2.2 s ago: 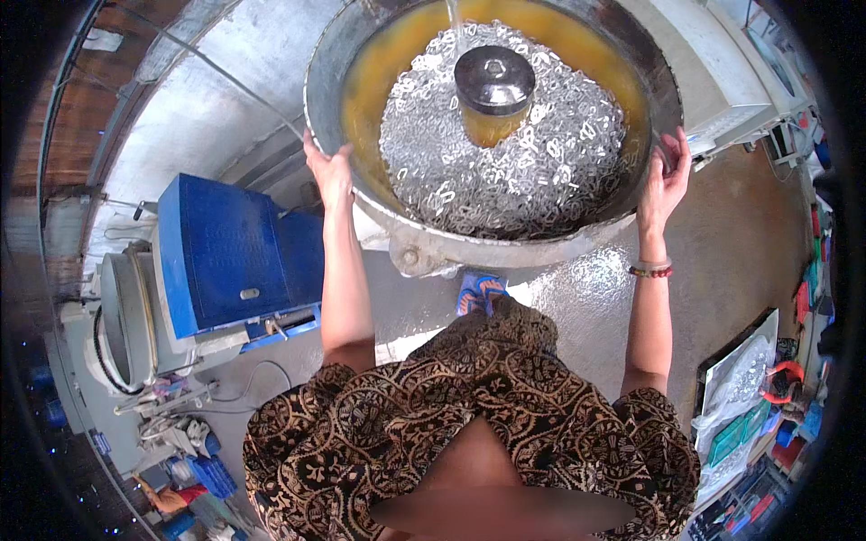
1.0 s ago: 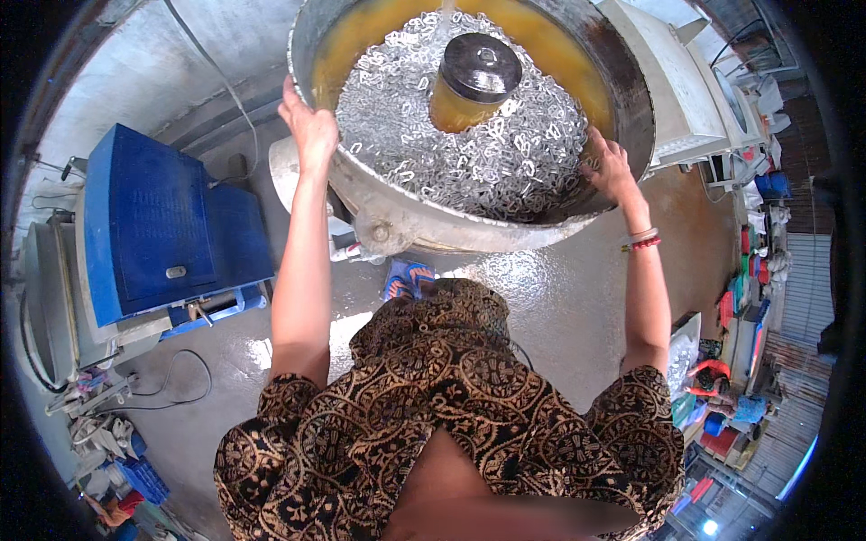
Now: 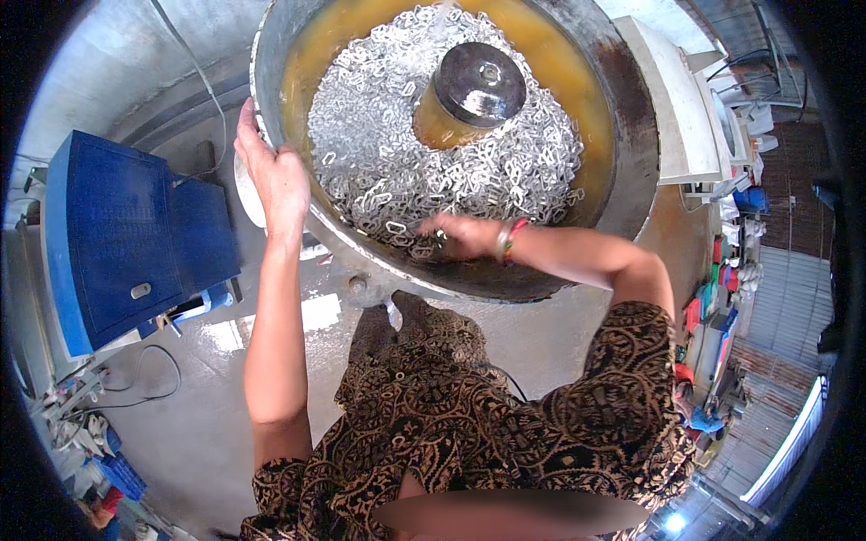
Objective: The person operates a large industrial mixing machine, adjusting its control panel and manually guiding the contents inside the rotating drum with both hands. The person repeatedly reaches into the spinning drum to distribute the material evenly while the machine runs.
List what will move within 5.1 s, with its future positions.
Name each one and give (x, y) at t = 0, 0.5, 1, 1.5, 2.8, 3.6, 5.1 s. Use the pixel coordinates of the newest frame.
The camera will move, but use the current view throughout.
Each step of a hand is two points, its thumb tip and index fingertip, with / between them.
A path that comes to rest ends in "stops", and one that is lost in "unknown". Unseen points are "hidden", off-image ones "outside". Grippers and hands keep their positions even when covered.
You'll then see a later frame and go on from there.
pile of small silver metal buckles: (440, 156) (435, 162) (451, 170) (451, 170) hidden hidden hidden
left hand: (280, 146)/(249, 104) (284, 150)/(250, 106) (290, 122)/(250, 91) (600, 271)/(600, 256) (641, 177)/(627, 159) (602, 153)/(589, 137) (578, 144)/(565, 126)
right hand: (420, 221)/(412, 231) (573, 219)/(571, 194) (450, 211)/(451, 161) (658, 263)/(667, 255) (632, 179)/(633, 176) (679, 182)/(685, 182) (689, 174)/(686, 174)

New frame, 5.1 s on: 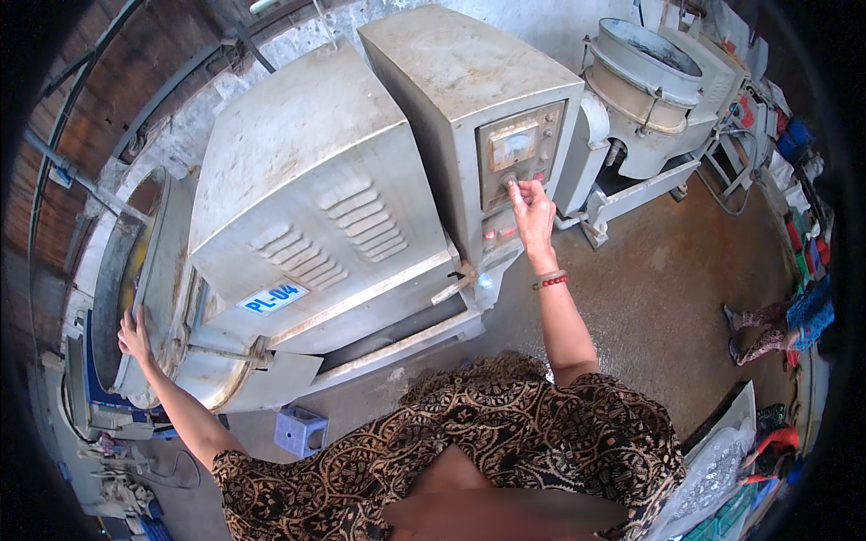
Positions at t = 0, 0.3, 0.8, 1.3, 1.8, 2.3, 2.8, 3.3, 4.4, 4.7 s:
round control knob: (510, 180) (510, 178) (508, 182) (506, 182) (504, 182) (503, 183) (502, 183) (501, 185) (479, 183) (479, 183)
left hand: (141, 310)/(131, 304) (139, 311)/(130, 305) (137, 310)/(127, 307) (136, 312)/(126, 309) (135, 313)/(125, 311) (133, 314)/(122, 311) (132, 315)/(121, 313) (130, 317)/(119, 315) (316, 320)/(306, 297) (333, 335)/(324, 313)
right hand: (512, 184)/(521, 186) (512, 183)/(520, 190) (504, 191)/(520, 182) (505, 189)/(519, 183) (502, 192)/(517, 182) (500, 200)/(519, 183) (503, 198)/(515, 187) (502, 198)/(515, 188) (490, 352)/(492, 347) (497, 361)/(503, 351)

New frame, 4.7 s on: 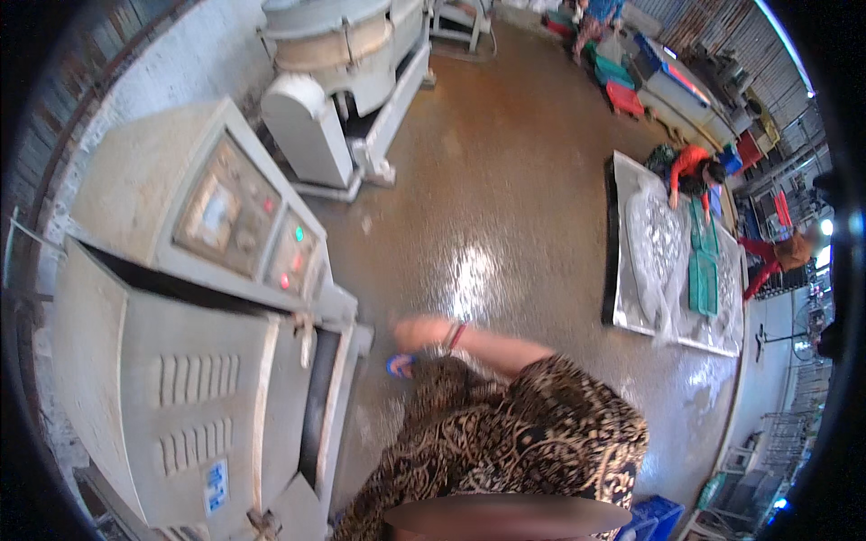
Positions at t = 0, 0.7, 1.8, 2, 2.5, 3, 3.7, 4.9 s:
left hand: (279, 458)/(257, 449) outside (436, 522)/(442, 525) (431, 496)/(433, 496) (451, 498)/(452, 500) outside unknown
right hand: (402, 343)/(399, 331) (621, 200)/(619, 203) unknown

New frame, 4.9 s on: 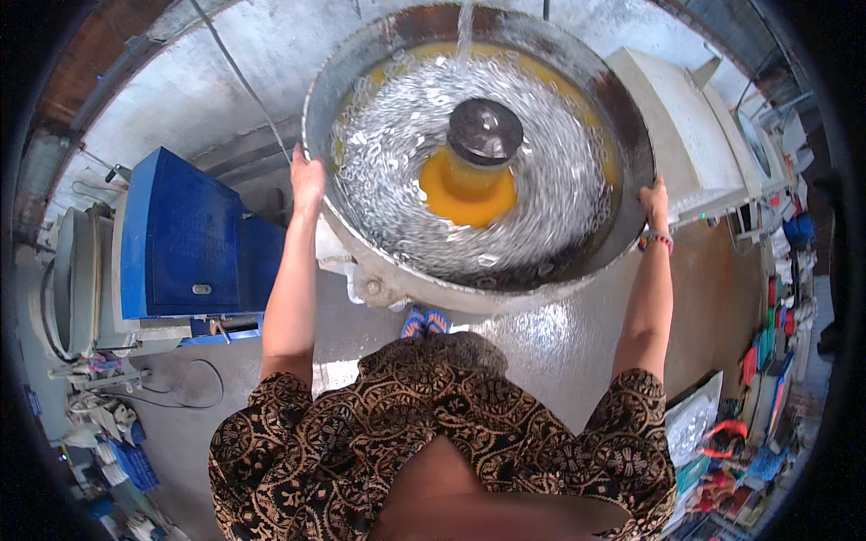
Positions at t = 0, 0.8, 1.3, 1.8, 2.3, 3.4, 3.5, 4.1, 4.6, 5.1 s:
pile of small silver metal buckles: (470, 169) (455, 190) (449, 210) (454, 205) (441, 205) (450, 183) (456, 179) (459, 157) (459, 166) (457, 170)
left hand: (314, 160)/(300, 144) (313, 166)/(309, 148) (313, 164)/(310, 148) (316, 166)/(312, 152) (307, 169)/(300, 153) (303, 177)/(295, 161) (303, 177)/(295, 161) (307, 176)/(291, 159) (305, 170)/(291, 152) (303, 168)/(292, 151)
right hand: (643, 187)/(652, 175) (600, 183)/(600, 160) (559, 285)/(569, 270) (412, 285)/(407, 295) (360, 189)/(356, 172) (322, 194)/(323, 182) (320, 160)/(325, 158) (340, 76)/(357, 69) (340, 178)/(339, 154) (336, 213)/(332, 198)

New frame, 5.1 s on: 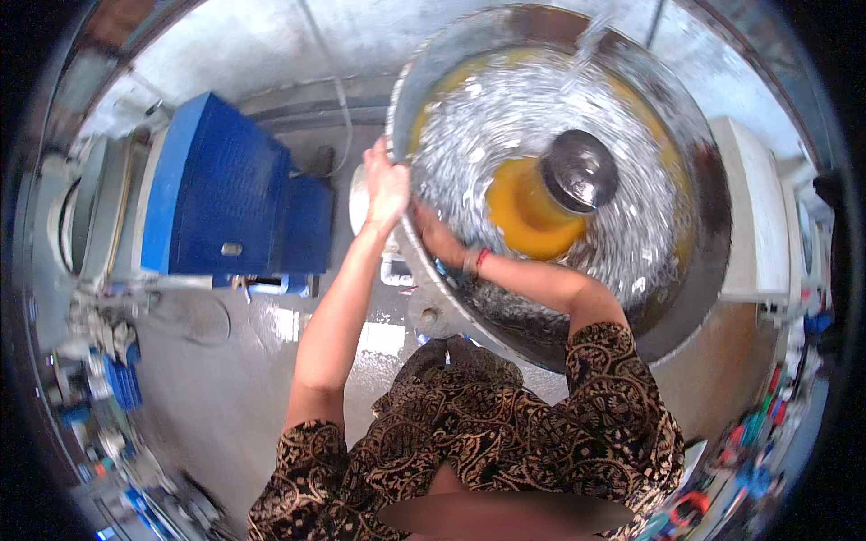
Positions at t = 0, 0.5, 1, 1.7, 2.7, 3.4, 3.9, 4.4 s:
pile of small silver metal buckles: (544, 196) (541, 216) (539, 223) (539, 218) (544, 201) stops
left hand: (395, 164)/(383, 137) (392, 156)/(387, 134) (394, 159)/(387, 136) (395, 160)/(387, 136) (398, 168)/(386, 137) (406, 154)/(399, 130) stops
right hand: (415, 216)/(412, 195) (627, 326)/(620, 310) (670, 279)/(679, 253) (522, 349)/(510, 335) (641, 282)/(654, 264) (682, 156)/(677, 125) (720, 166)/(718, 114) (672, 282)/(675, 260)

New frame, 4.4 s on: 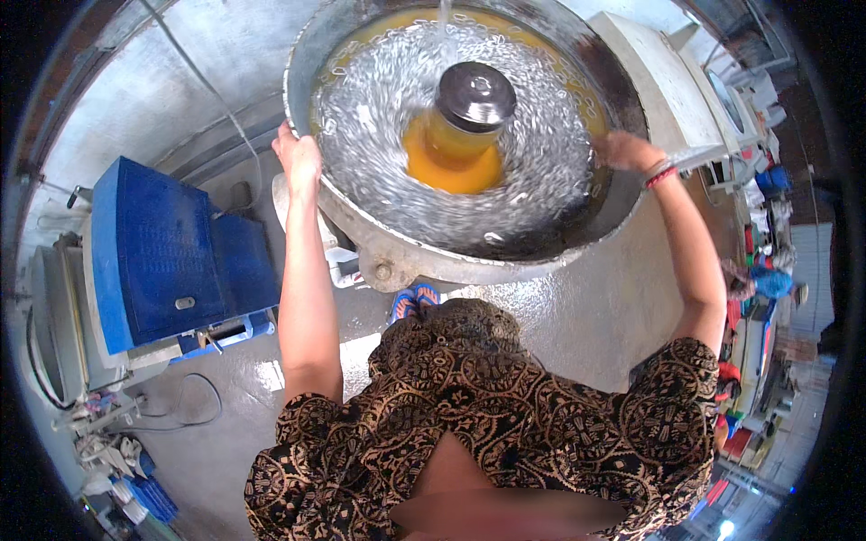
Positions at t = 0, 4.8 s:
pile of small silver metal buckles: (457, 138) (426, 94)

